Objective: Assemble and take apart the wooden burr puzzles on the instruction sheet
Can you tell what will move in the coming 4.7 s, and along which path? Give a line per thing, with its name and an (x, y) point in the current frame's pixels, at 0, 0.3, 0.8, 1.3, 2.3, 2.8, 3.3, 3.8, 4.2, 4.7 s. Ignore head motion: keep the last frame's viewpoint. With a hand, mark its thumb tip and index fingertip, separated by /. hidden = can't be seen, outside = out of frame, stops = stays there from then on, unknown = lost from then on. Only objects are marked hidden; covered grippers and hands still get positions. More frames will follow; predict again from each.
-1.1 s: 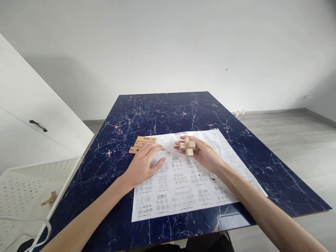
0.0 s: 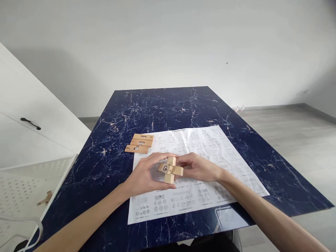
pale notched puzzle stick 1: (170, 170) (167, 163) (167, 165) (167, 165) (166, 163) (166, 162) (166, 162) (166, 166) (165, 162) (165, 160)
pale notched puzzle stick 2: (165, 168) (161, 164) (161, 166) (161, 165) (161, 161) (160, 161) (160, 160) (162, 164) (160, 161) (159, 162)
pale notched puzzle stick 3: (177, 171) (174, 163) (174, 164) (175, 164) (174, 161) (173, 160) (173, 159) (174, 162) (173, 158) (172, 158)
left hand: (177, 189)/(177, 157) (176, 180)/(170, 150) (177, 183)/(171, 151) (177, 183)/(171, 151) (176, 180)/(169, 151) (177, 178)/(167, 152) (176, 178)/(169, 152) (174, 182)/(173, 158) (175, 177)/(170, 150) (175, 174)/(169, 150)
right hand: (173, 174)/(171, 176) (173, 166)/(169, 166) (173, 166)/(169, 166) (172, 166)/(171, 166) (173, 166)/(177, 170) (172, 166)/(176, 169) (173, 166)/(177, 170) (173, 164)/(174, 160) (174, 161)/(171, 157) (173, 159)/(171, 154)

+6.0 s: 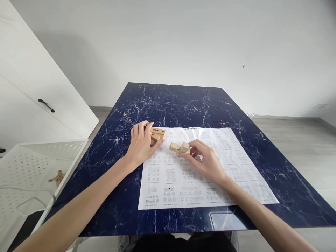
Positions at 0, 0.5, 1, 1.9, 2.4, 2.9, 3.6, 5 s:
pale notched puzzle stick 2: (175, 148) (173, 156) (180, 162) (168, 155) (147, 138) (149, 140) hidden (152, 138)
pale notched puzzle stick 3: (183, 149) (182, 157) (183, 159) (188, 147) (188, 147) (187, 148) (180, 151) (160, 131)
left hand: (163, 139)/(156, 126) (178, 160)/(173, 159) (184, 168)/(175, 168) (169, 148)/(164, 153) (147, 130)/(143, 138) (145, 129)/(144, 124) (171, 151)/(173, 145) (156, 127)/(159, 127)
right hand: (182, 153)/(185, 152) (182, 157)/(184, 159) (186, 153)/(197, 163) (194, 140)/(205, 157) (194, 140)/(205, 157) (192, 141)/(203, 158) (187, 147)/(191, 162) (183, 152)/(186, 161)

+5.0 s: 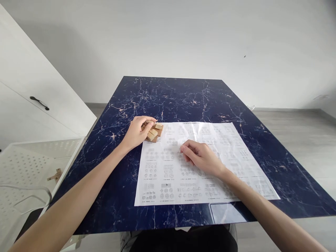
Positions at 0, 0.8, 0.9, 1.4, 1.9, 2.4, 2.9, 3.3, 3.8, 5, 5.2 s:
left hand: (152, 122)/(156, 123) (147, 118)/(153, 122) (149, 120)/(153, 123) (174, 156)/(175, 157) (176, 164)/(171, 166) (177, 163)/(170, 167) unknown
right hand: (181, 147)/(184, 157) (181, 147)/(184, 157) (182, 147)/(185, 157) (183, 142)/(188, 154) (186, 137)/(188, 149) (184, 138)/(188, 150) (184, 140)/(189, 153) stops

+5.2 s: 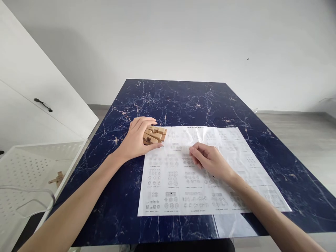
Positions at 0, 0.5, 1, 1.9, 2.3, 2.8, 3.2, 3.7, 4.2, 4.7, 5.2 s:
pale notched puzzle stick 1: (154, 134) (153, 136) (155, 139) (159, 155) stops
pale notched puzzle stick 2: (151, 140) (152, 141) (153, 144) (155, 161) stops
pale notched puzzle stick 3: (158, 130) (157, 132) (155, 134) (164, 148) stops
flat slotted wooden slat marked 2: (160, 130) (160, 130) (160, 130) (157, 130) (151, 129) (148, 129) (149, 130) (152, 134) (152, 133) (154, 138) (178, 161)
flat slotted wooden slat with side notch: hidden hidden hidden (158, 136) (153, 134) (152, 134) (153, 134) (154, 136) (156, 131) (164, 133) (190, 158)
flat notched wooden slat marked 3: hidden hidden hidden (155, 142) (154, 141) (154, 141) (155, 140) (156, 139) (155, 139) (167, 146) (184, 176)
left hand: (164, 146)/(158, 124) (162, 147)/(156, 124) (164, 152)/(159, 129) (156, 135)/(156, 131) (157, 136)/(151, 129) (158, 137)/(146, 129) (157, 135)/(146, 131) (158, 137)/(147, 135) (160, 137)/(147, 133) (170, 138)/(157, 146) (192, 164)/(179, 167)
right hand: (190, 148)/(196, 162) (190, 148)/(196, 162) (190, 149)/(194, 162) (190, 149)/(196, 163) (190, 149)/(195, 163) (190, 150)/(195, 162) (190, 149)/(195, 162) (189, 149)/(194, 162) (189, 150)/(194, 162) (189, 155)/(191, 162) (188, 169)/(188, 167)

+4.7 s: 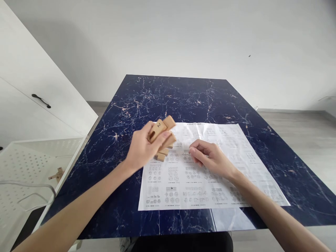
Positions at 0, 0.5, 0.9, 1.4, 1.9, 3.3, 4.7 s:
flat slotted wooden slat marked 2: (154, 132) (178, 156) (169, 146) (165, 144) (167, 144) (177, 141) (178, 141)
flat slotted wooden slat with side notch: (165, 126) (191, 152) (181, 143) (183, 156) stops
flat notched wooden slat marked 3: (167, 141) (184, 170) (179, 165) (190, 159) (195, 147) (189, 143) (188, 147)
left hand: (170, 133)/(157, 141) (192, 159)/(179, 162) (183, 147)/(172, 150) (176, 143)/(170, 147) (171, 133)/(178, 148) (179, 151)/(178, 127) (180, 150)/(179, 127)
right hand: (189, 150)/(191, 158) (188, 164)/(188, 162) (186, 158)/(183, 152) (195, 150)/(192, 151) (202, 140)/(199, 142) (199, 143)/(198, 142) (191, 152)/(192, 148)

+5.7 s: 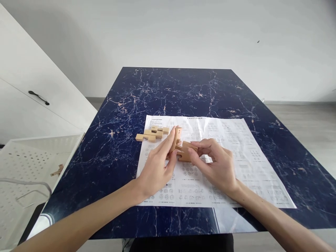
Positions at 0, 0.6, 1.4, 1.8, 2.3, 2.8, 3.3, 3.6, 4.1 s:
flat slotted wooden slat marked 2: (176, 141) (182, 144) (188, 138) (194, 132) (196, 129) (190, 130) (182, 143) stops
flat slotted wooden slat with side notch: (182, 157) (182, 157) (182, 157) (182, 157) (182, 165) (172, 151) (174, 140) (175, 141) (177, 146)
flat notched wooden slat marked 3: (186, 147) (181, 145) (183, 136) (188, 129) (189, 128) (181, 133) (185, 143) (184, 146) (183, 147)
left hand: (177, 152)/(178, 123) (182, 157)/(189, 130) (170, 140)/(168, 129) (175, 147)/(177, 143) (190, 168)/(177, 165) (177, 146)/(176, 155) (180, 146)/(184, 133) (180, 145)/(182, 132) (180, 147)/(179, 134)
right hand: (190, 151)/(191, 148) (188, 153)/(188, 149) (195, 139)/(195, 137) (201, 134)/(199, 133) (201, 131)/(200, 129) (195, 138)/(196, 134) (189, 148)/(188, 144) (188, 149)/(187, 147) (188, 151)/(187, 148)

